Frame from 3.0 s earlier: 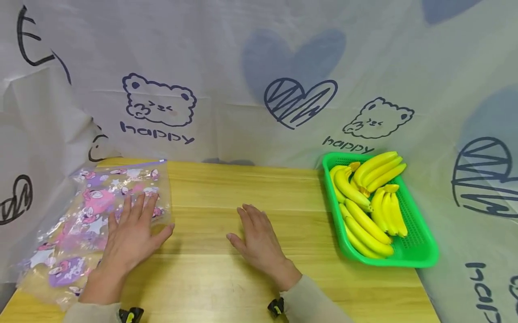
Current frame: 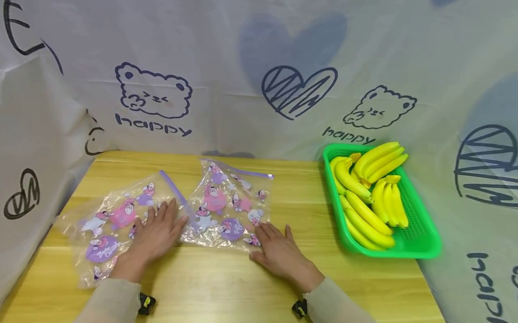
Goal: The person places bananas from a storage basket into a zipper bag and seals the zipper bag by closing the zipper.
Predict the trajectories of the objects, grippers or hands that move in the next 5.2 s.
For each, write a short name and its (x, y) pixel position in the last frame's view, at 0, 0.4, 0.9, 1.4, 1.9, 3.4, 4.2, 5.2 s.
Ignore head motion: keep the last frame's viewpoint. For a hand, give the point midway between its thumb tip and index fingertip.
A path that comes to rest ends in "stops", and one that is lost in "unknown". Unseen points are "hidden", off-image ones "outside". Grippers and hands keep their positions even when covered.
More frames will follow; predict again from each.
clear zipper bag with cartoon print: (227, 206) (236, 216) (240, 224) (242, 230) (236, 221) (228, 219) stops
left hand: (183, 204) (180, 205) (221, 216) (235, 243) (222, 229) (264, 215) (271, 213) (264, 214)
right hand: (251, 235) (254, 249) (242, 267) (269, 229) (272, 235) (281, 226) (280, 228) (277, 214)

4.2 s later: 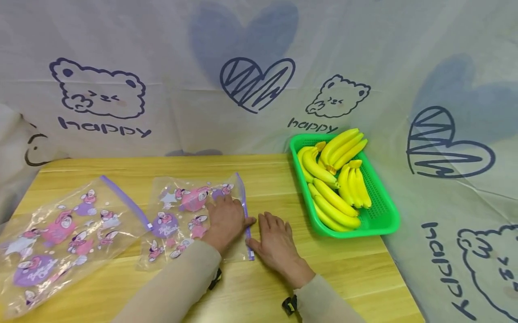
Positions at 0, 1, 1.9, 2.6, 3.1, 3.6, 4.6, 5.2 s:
clear zipper bag with cartoon print: (197, 220) (193, 220) (200, 211) (211, 220) (208, 216) (205, 215) (208, 215) (211, 216)
left hand: (243, 209) (235, 211) (207, 187) (183, 183) (164, 188) (165, 186) (175, 189) (179, 188)
right hand: (253, 223) (248, 210) (229, 187) (231, 194) (241, 191) (238, 192) (237, 193) (244, 191)

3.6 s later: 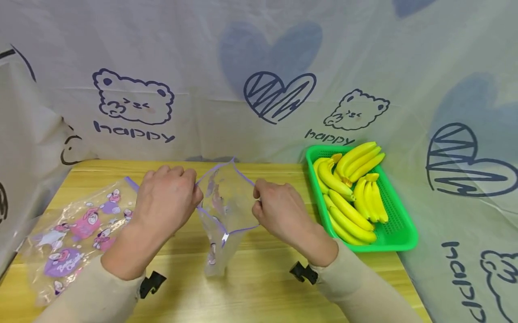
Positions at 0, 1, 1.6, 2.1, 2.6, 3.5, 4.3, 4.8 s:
left hand: (190, 188) (199, 192) (202, 191) (210, 192) (212, 193) stops
right hand: (257, 198) (255, 198) (262, 197) (251, 198) (249, 194) (285, 191) (343, 210) (346, 219)

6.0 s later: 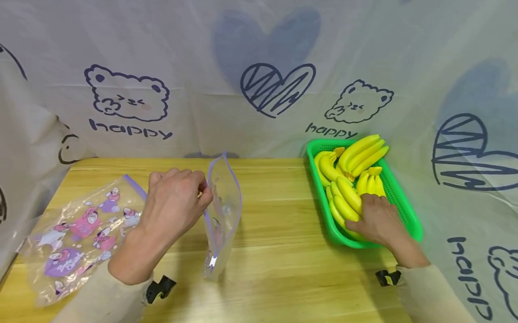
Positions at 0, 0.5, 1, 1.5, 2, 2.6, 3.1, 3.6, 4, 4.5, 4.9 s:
clear zipper bag with cartoon print: (221, 216) (223, 218) (224, 218) (216, 230) (227, 235) (233, 246) (238, 237) (242, 228) (240, 225) (240, 210) (235, 212)
large yellow banana bunch: (348, 206) (333, 190) (289, 189) (251, 215) (268, 225) (271, 222) (264, 216) (260, 212) (258, 212) (253, 213) (233, 214)
left hand: (203, 190) (206, 190) (210, 191) (212, 194) (221, 198) (234, 208) (234, 205) (240, 212) (242, 213) (243, 209) (244, 207)
right hand: (348, 213) (333, 200) (291, 190) (261, 217) (269, 221) (258, 208) (258, 209) (257, 194) (259, 188) (252, 195) (241, 209)

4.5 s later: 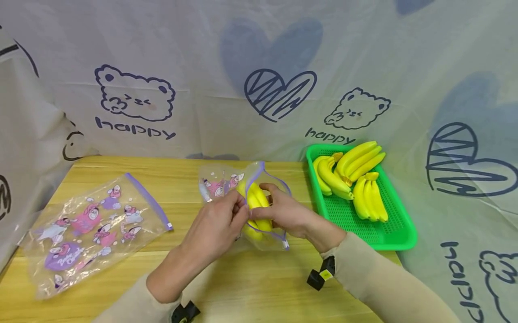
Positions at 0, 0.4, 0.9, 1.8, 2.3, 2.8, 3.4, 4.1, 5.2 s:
clear zipper bag with cartoon print: (241, 208) (237, 210) (241, 227) (229, 219) (233, 213) (231, 212) stops
large yellow banana bunch: (256, 209) (235, 210) (231, 243) (223, 223) (233, 217) (230, 215) stops
left hand: (244, 208) (245, 205) (227, 194) (194, 191) (189, 191) (188, 189) (201, 187) stops
right hand: (253, 195) (241, 208) (230, 223) (267, 187) (264, 181) (264, 179) (263, 180) (262, 180) (275, 174)

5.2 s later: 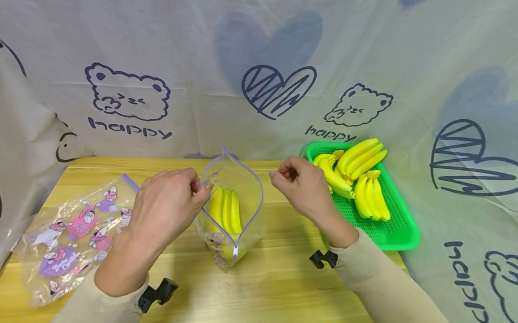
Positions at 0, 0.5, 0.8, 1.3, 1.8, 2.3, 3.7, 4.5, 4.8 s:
small yellow banana bunch: (372, 196) (372, 196) (372, 196) (370, 192) (369, 191) (370, 193) (361, 205) stops
right hand: (274, 175) (318, 180) (342, 183) (358, 194) (356, 199) (358, 209) (357, 205) stops

